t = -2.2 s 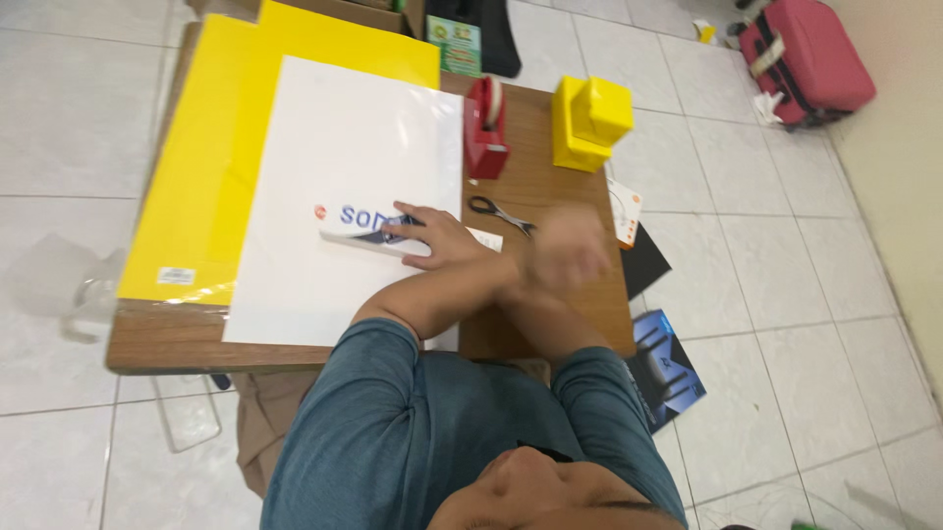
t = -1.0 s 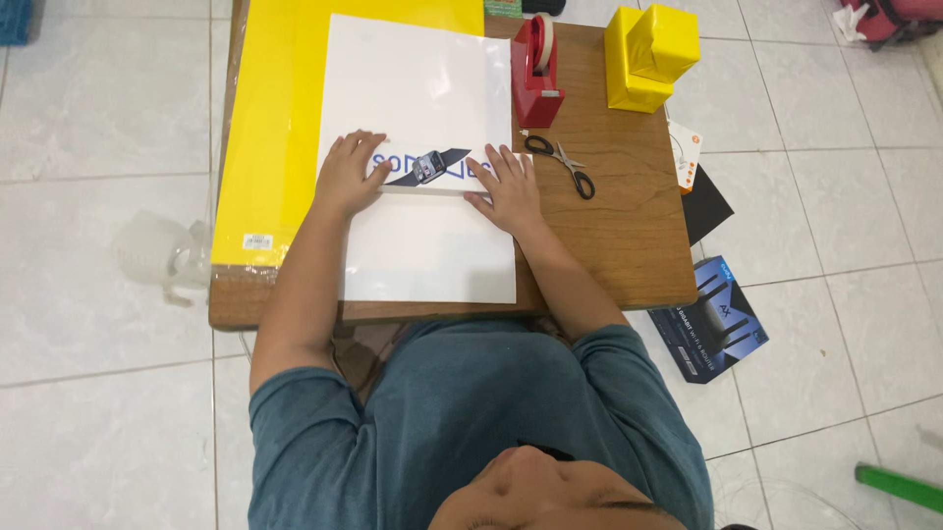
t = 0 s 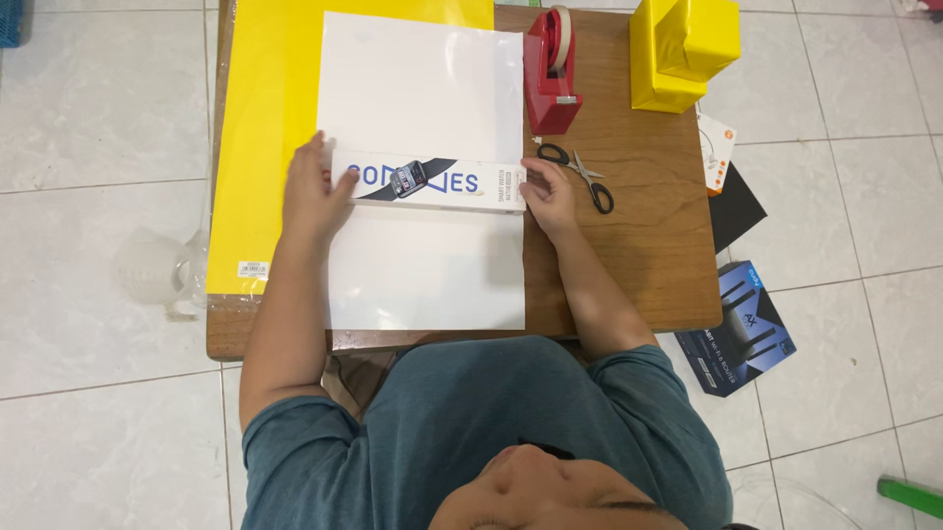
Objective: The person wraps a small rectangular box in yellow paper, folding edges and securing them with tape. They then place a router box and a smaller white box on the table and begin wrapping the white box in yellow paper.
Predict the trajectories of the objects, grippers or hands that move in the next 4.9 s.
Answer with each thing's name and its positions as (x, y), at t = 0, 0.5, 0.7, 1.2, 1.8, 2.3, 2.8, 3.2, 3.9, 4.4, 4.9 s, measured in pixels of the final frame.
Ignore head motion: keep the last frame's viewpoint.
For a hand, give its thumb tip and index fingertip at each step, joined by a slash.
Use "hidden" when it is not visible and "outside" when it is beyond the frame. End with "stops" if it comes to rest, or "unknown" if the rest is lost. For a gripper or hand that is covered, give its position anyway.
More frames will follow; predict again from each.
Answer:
white smartwatch box: (427, 181) (420, 185) (427, 182) (434, 201) (430, 203) (417, 197) (552, 152) (630, 178) (637, 187) stops
yellow paper sheet with white back: (423, 147) (423, 147) (423, 147) (423, 147) (423, 147) (423, 147) (423, 147) (412, 157) (401, 150) (433, 142) (415, 138)
left hand: (349, 175)/(319, 138) (306, 172)/(308, 157) (352, 195)/(331, 162) (371, 217)/(356, 210) (375, 240)/(373, 206) (366, 193)/(351, 174) (348, 179)/(291, 153) (343, 173)/(302, 144) (302, 155)/(302, 149) (301, 159)/(309, 156) (326, 168)/(310, 178)
right hand: (523, 187)/(523, 164) (520, 183)/(522, 162) (512, 199)/(517, 167) (515, 195)/(518, 169) (505, 202)/(504, 164) (465, 218)/(473, 154) (585, 222)/(618, 181) (612, 217)/(644, 180) (538, 234)/(509, 212) (531, 170)/(522, 169) (508, 143)/(508, 129)

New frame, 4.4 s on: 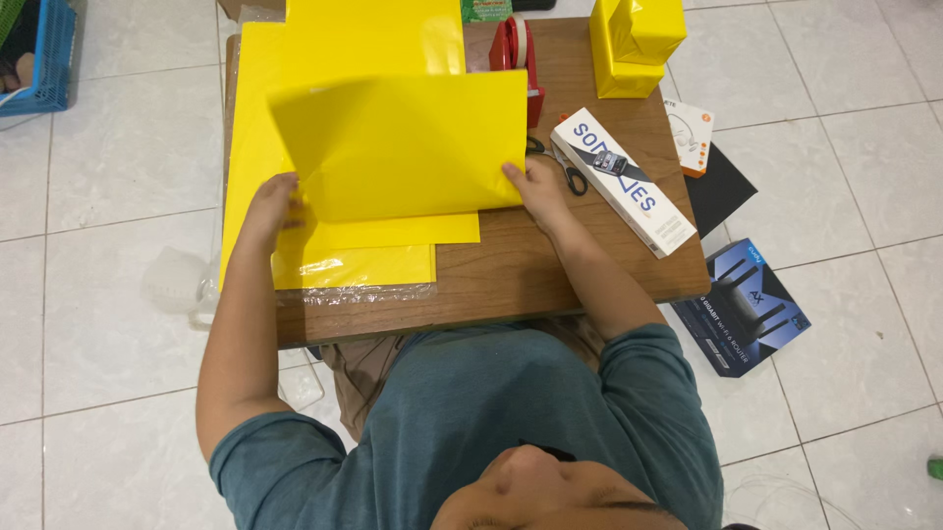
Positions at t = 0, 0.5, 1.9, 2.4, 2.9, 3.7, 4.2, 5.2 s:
yellow paper sheet with white back: (405, 152) (390, 151) (374, 154) (371, 155) (371, 157) stops
left hand: (289, 182)/(298, 179) (314, 189)/(301, 200) (306, 204)/(279, 190) (307, 204)/(274, 187) (307, 206)/(275, 187) (307, 209)/(286, 190) stops
right hand: (505, 169)/(498, 169) (483, 147)/(482, 134) (479, 173)/(479, 143) (480, 178)/(477, 158) (481, 183)/(470, 166) (479, 184)/(465, 170) (476, 188)/(462, 165) (403, 237)/(392, 204)

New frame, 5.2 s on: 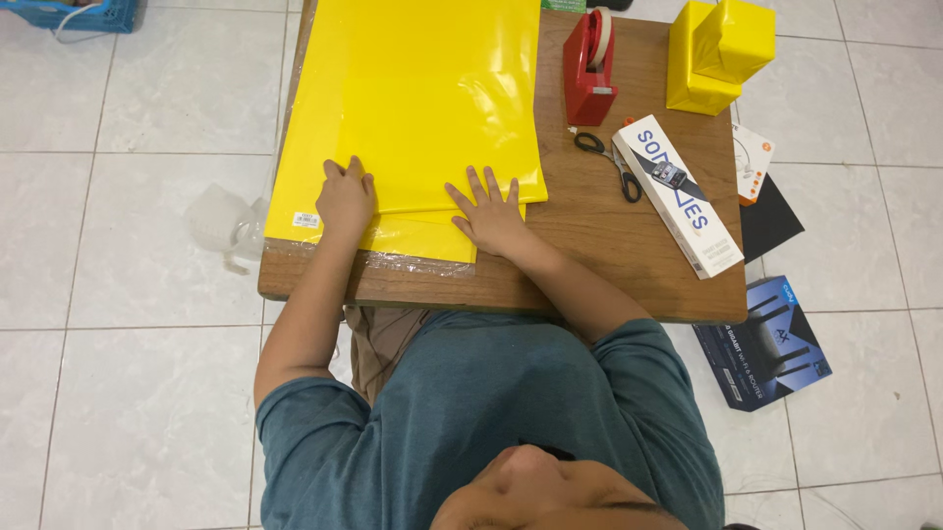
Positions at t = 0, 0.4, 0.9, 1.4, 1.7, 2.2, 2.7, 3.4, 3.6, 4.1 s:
yellow paper sheet with white back: (441, 140) (441, 135) (440, 145) (441, 145) (437, 150) (431, 152) (438, 149) (439, 132) (425, 87) (455, 116)
left hand: (369, 177)/(352, 159) (436, 215)/(428, 178) (435, 218)/(427, 181) (465, 230)/(459, 186) (426, 233)/(417, 195) (391, 240)/(369, 198) (398, 238)/(394, 210) (371, 203)/(367, 178) (358, 161)/(309, 130) (390, 158)/(379, 145)
right hand: (454, 221)/(449, 186) (448, 225)/(443, 184) (508, 232)/(512, 195) (467, 236)/(472, 195) (495, 234)/(497, 196) (492, 236)/(497, 199) (488, 236)/(481, 205) (487, 192)/(485, 185) (506, 150)/(503, 143) (530, 160)/(523, 159)

